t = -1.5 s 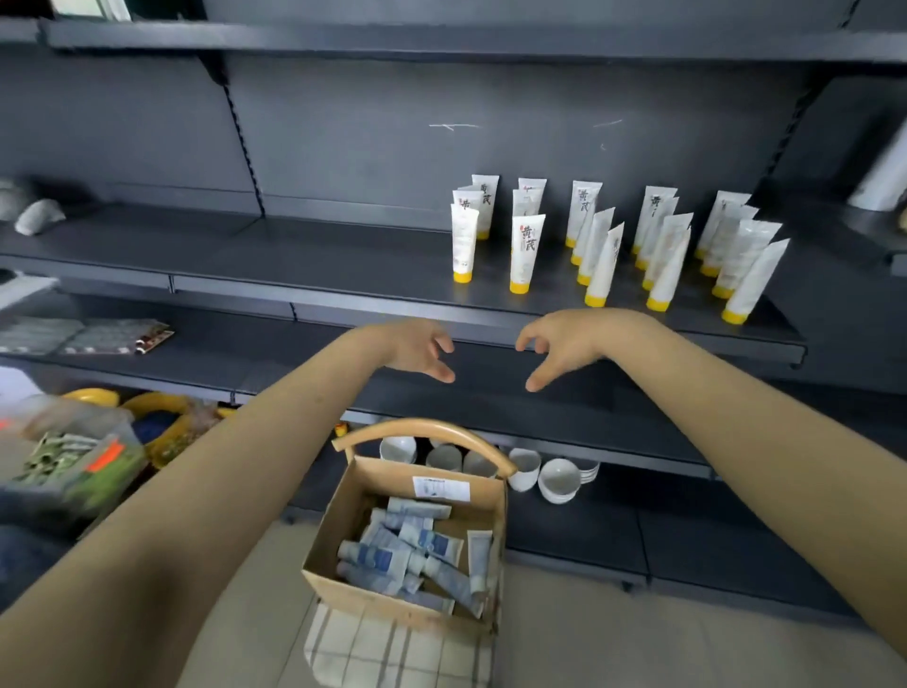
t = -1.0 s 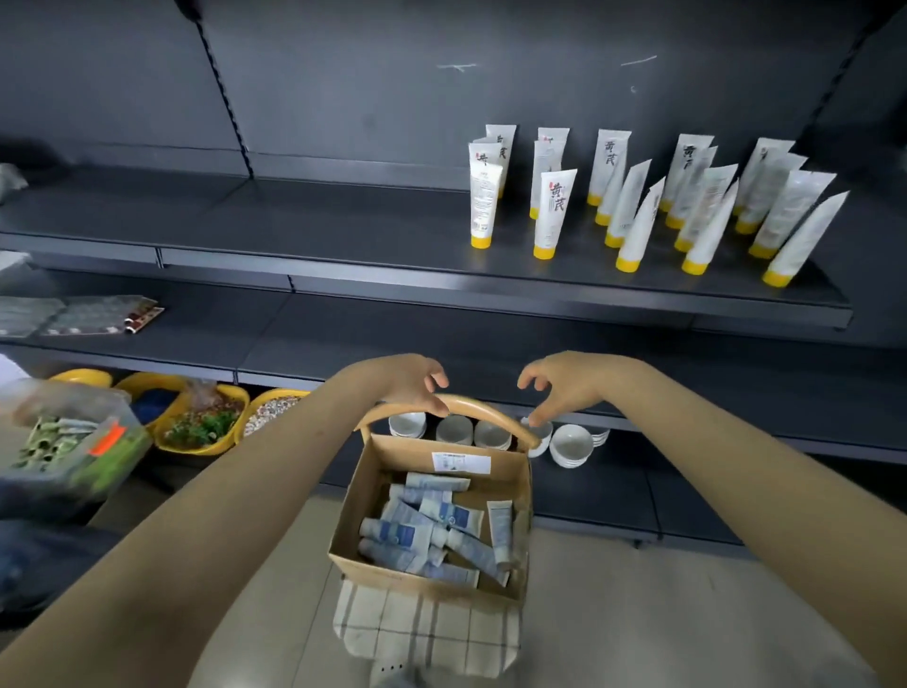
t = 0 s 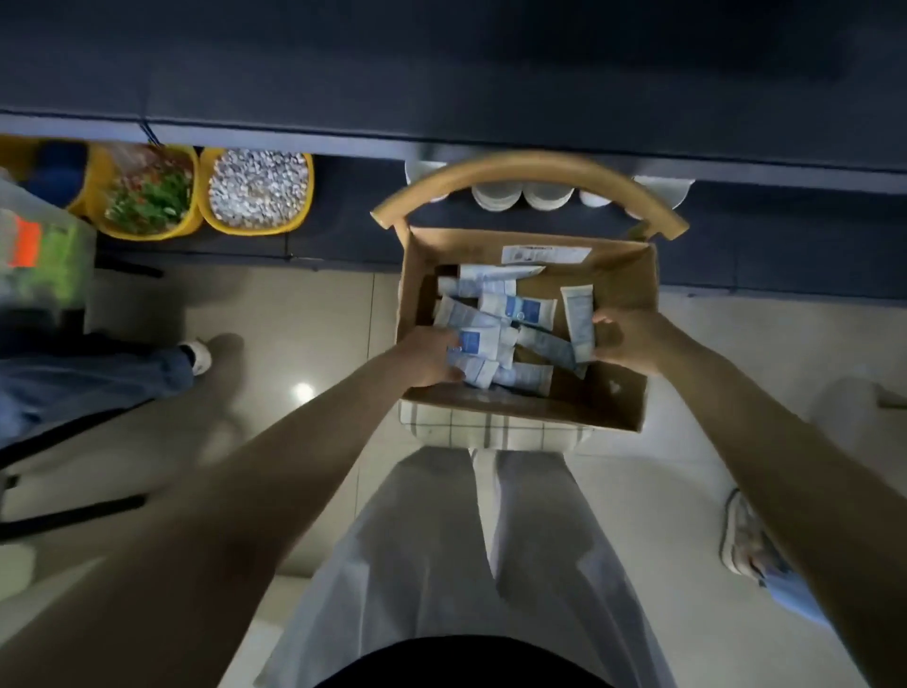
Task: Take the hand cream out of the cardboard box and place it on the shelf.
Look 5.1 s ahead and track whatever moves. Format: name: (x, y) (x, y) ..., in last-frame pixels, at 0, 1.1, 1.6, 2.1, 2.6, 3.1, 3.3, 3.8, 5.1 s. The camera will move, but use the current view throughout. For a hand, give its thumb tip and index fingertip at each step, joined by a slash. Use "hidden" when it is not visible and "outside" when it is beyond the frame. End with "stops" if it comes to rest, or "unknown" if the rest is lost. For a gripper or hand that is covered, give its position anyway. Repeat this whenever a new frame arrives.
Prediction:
white and blue hand cream tube: (482, 342) (485, 340) (528, 281) (591, 182) outside hidden outside outside outside
white and blue hand cream tube: (519, 309) (545, 312) (801, 308) outside hidden hidden hidden outside outside
left hand: (475, 382)/(465, 358) (475, 344)/(468, 328) (549, 290)/(547, 251) (692, 192)/(649, 76) unknown
right hand: (578, 356)/(581, 323) (557, 308)/(562, 298) (852, 283)/(870, 237) unknown

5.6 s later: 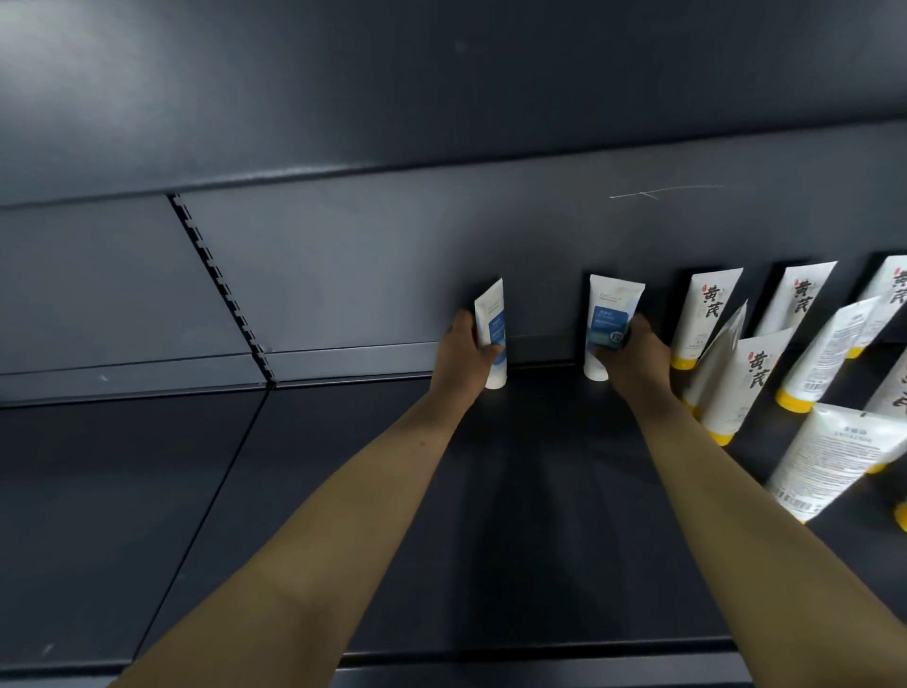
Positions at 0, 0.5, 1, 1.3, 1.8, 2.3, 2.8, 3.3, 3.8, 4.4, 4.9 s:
white and blue hand cream tube: outside outside outside outside outside outside outside outside outside outside (609, 634)
left hand: (498, 344)/(480, 323) (496, 375)/(478, 346) (407, 583)/(428, 497) outside outside outside outside outside outside outside (388, 647)/(328, 636)
right hand: (593, 347)/(617, 326) (589, 363)/(627, 334) (540, 627)/(555, 497) outside unknown

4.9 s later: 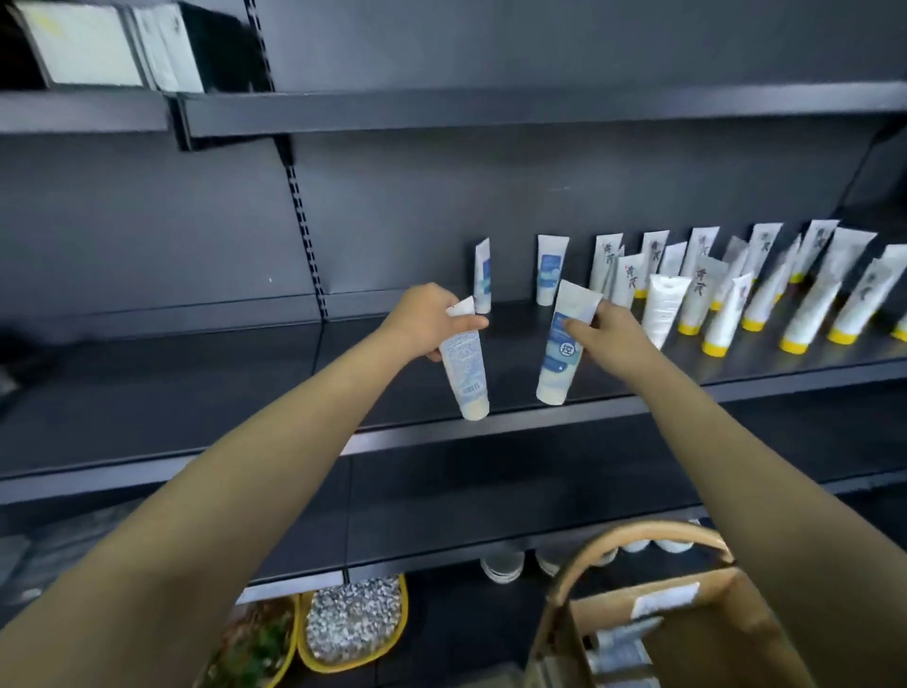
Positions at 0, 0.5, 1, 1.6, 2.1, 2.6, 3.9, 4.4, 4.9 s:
white and blue hand cream tube: (465, 360) (402, 326) (367, 297) (348, 290) (353, 286) stops
white and blue hand cream tube: (565, 343) (476, 319) (429, 285) (421, 278) stops
left hand: (486, 319)/(454, 333) (415, 299)/(394, 306) (369, 271)/(364, 271) (345, 257)/(337, 264) (351, 250)/(343, 257) (355, 244)/(341, 246) (806, 503)/(803, 450) (733, 626)/(729, 592) (660, 684)/(651, 653)
right hand: (566, 321)/(564, 314) (471, 307)/(470, 304) (422, 269)/(431, 270) (410, 261)/(418, 260) (408, 263)/(414, 257) (410, 253)/(416, 236) outside (843, 667)/(850, 628) (745, 685)/(755, 667)

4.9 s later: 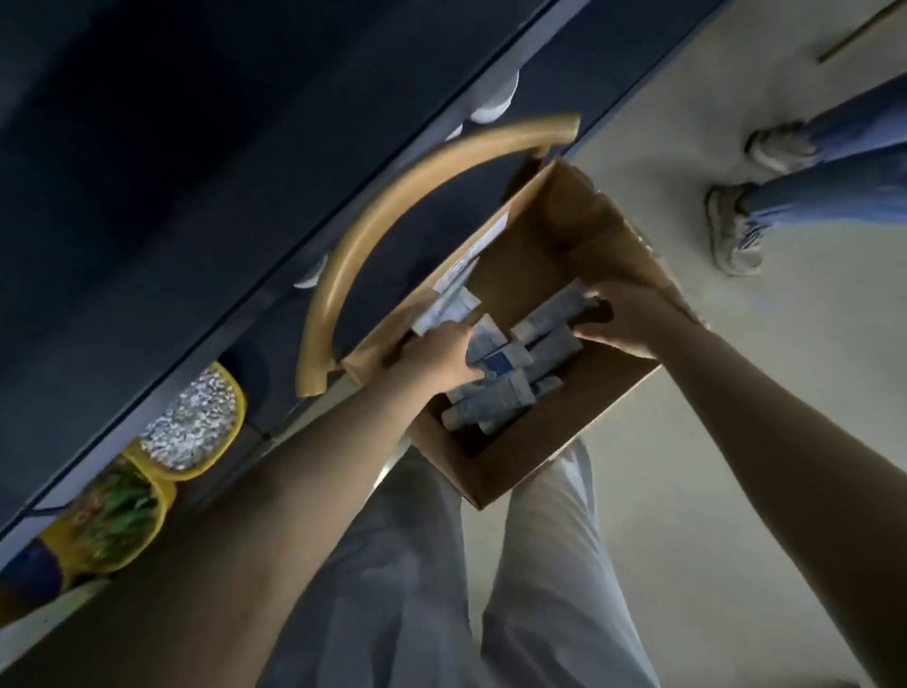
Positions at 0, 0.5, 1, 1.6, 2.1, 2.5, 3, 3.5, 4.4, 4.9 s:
white and blue hand cream tube: (482, 340) (482, 340) (470, 342) (456, 333) (473, 372) (255, 517) hidden hidden hidden hidden
white and blue hand cream tube: (553, 311) (553, 311) (522, 322) (501, 332) (573, 291) (573, 256) hidden hidden hidden hidden
left hand: (486, 372)/(474, 332) (484, 342)/(472, 319) (465, 341)/(460, 336) (458, 349)/(451, 314) (487, 386)/(469, 356) unknown
right hand: (573, 328)/(584, 288) (563, 309)/(579, 276) (533, 311)/(554, 287) (521, 315)/(519, 307) (592, 256)/(594, 253) unknown

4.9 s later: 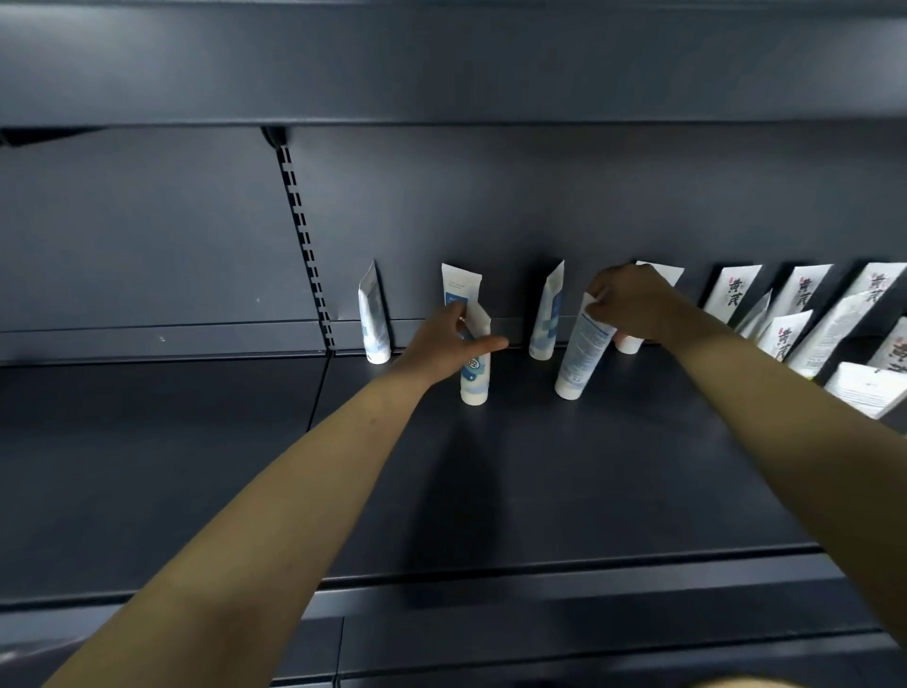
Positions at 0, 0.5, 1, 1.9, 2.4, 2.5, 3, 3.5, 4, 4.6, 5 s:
left hand: (505, 340)/(480, 322) (512, 353)/(481, 337) (482, 365)/(459, 321) outside outside outside outside outside outside outside outside/(797, 672)
right hand: (597, 306)/(592, 305) (585, 323)/(577, 303) (608, 339)/(603, 290) outside outside outside outside outside outside outside outside

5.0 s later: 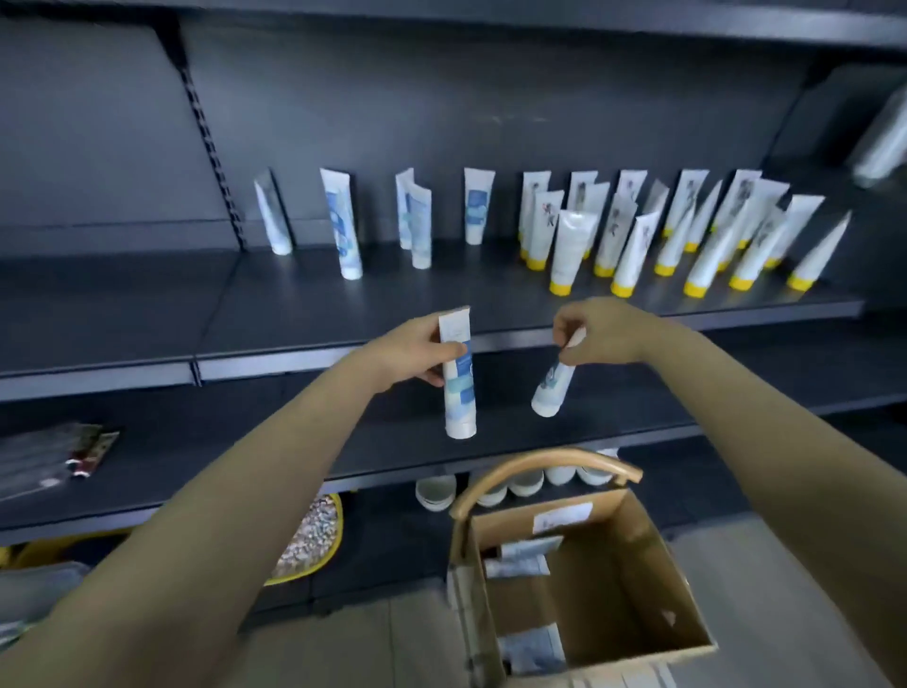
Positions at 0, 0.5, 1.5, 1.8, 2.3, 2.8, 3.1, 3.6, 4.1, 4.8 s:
white and blue hand cream tube: (458, 373) (355, 284) (407, 245) (426, 246) (431, 246) (431, 245) (418, 236) (418, 236) (418, 236) hidden
white and blue hand cream tube: (558, 373) (450, 280) (476, 216) (479, 215) (478, 212) (475, 215) (475, 215) (475, 215) (475, 215) hidden
left hand: (463, 350)/(471, 321) (381, 273)/(359, 255) (428, 259)/(411, 236) (444, 261)/(426, 237) (447, 264)/(430, 242) (440, 271)/(428, 253) (408, 258)/(402, 232) (377, 278)/(388, 252) (510, 386)/(530, 358) (555, 565)/(561, 532)
right hand: (563, 358)/(564, 349) (455, 265)/(458, 258) (482, 206)/(471, 173) (489, 202)/(481, 184) (488, 202)/(483, 182) (490, 196)/(488, 177) (485, 207)/(483, 188) (439, 290)/(453, 262) (568, 426)/(597, 390) (610, 592)/(618, 577)

